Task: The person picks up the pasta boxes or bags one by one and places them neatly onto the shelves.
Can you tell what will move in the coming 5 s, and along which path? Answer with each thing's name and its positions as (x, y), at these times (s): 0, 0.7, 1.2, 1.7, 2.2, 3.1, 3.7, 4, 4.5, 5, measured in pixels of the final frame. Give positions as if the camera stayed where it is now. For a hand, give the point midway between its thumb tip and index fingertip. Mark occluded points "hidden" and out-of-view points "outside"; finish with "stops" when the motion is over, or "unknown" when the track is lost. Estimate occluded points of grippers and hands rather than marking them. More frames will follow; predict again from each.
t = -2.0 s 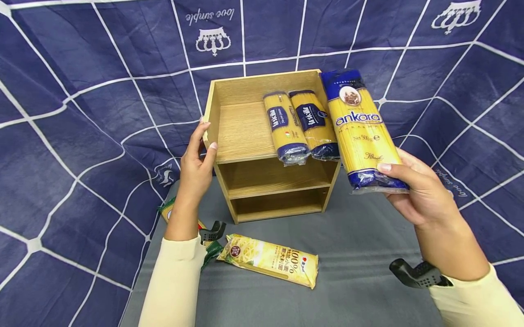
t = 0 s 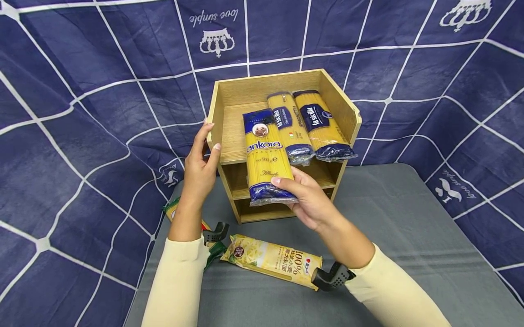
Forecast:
blue and yellow Ankara spaghetti bag: (267, 156) (264, 156) (264, 156) (262, 153) (260, 140) (259, 130) stops
right hand: (267, 173) (269, 179) (271, 186) (259, 188) (255, 170) (255, 155) (275, 180) (283, 192) (293, 212) (296, 225)

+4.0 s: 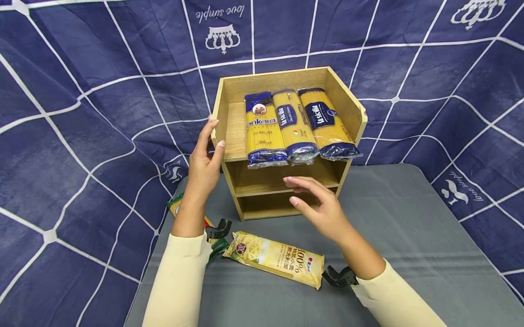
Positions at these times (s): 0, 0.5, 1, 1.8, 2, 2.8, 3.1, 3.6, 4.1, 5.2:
pale yellow 100% pasta bag: (275, 258) (275, 258) (275, 258) (275, 258) (274, 259) (275, 261) (275, 261) (278, 265) (279, 268) (289, 256)
right hand: (287, 191) (296, 211) (299, 224) (302, 254) (303, 260) (301, 272) (301, 271) (302, 273) (304, 281) (322, 270)

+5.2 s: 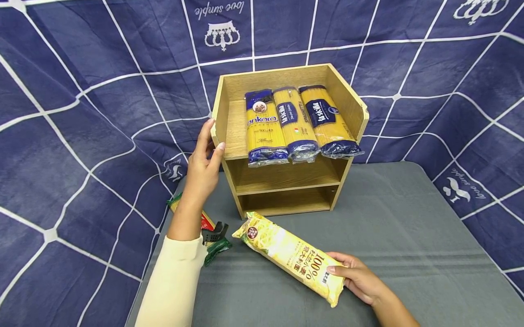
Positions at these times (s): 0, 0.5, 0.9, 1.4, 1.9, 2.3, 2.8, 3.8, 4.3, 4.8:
pale yellow 100% pasta bag: (291, 255) (303, 239) (309, 220) (317, 204) (326, 192) (329, 186) (329, 187) (326, 179) (323, 169) (321, 166)
right hand: (323, 269) (339, 257) (342, 241) (343, 225) (348, 213) (347, 209) (347, 218) (340, 203) (340, 186) (336, 178)

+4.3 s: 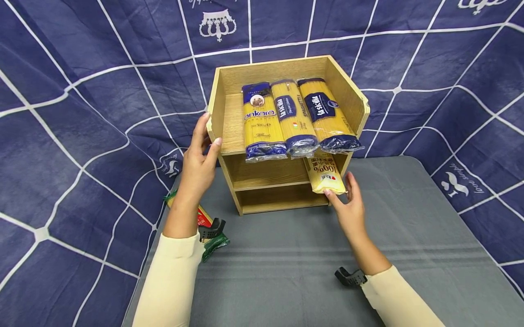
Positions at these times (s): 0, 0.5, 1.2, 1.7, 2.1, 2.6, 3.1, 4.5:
left hand: (210, 125) (210, 125) (210, 125) (210, 125) (210, 125) (209, 125) (210, 126) (189, 204)
right hand: (339, 182) (335, 174) (338, 173) (358, 153) (374, 117) (364, 101) (358, 104) (359, 105)

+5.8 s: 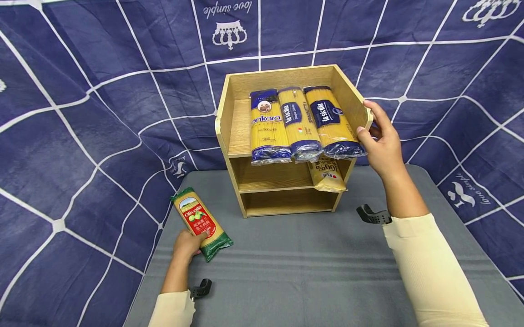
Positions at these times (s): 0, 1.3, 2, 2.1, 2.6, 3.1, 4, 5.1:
green and red Olivoila spaghetti bag: (201, 223) (204, 222) (205, 223) (205, 223) (205, 224) (206, 225) (217, 231) (221, 252)
left hand: (198, 239) (197, 235) (198, 234) (198, 233) (195, 232) (197, 232) (205, 237) (207, 255)

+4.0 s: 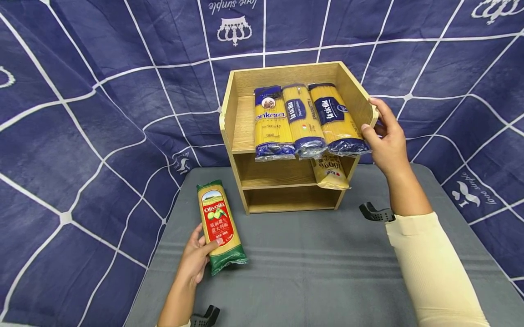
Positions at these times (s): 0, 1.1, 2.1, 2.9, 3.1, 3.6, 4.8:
green and red Olivoila spaghetti bag: (220, 226) (226, 241) (232, 251) (252, 226) (253, 218) (258, 204) (258, 189)
left hand: (208, 233) (210, 250) (215, 258) (237, 229) (239, 222) (246, 208) (247, 202)

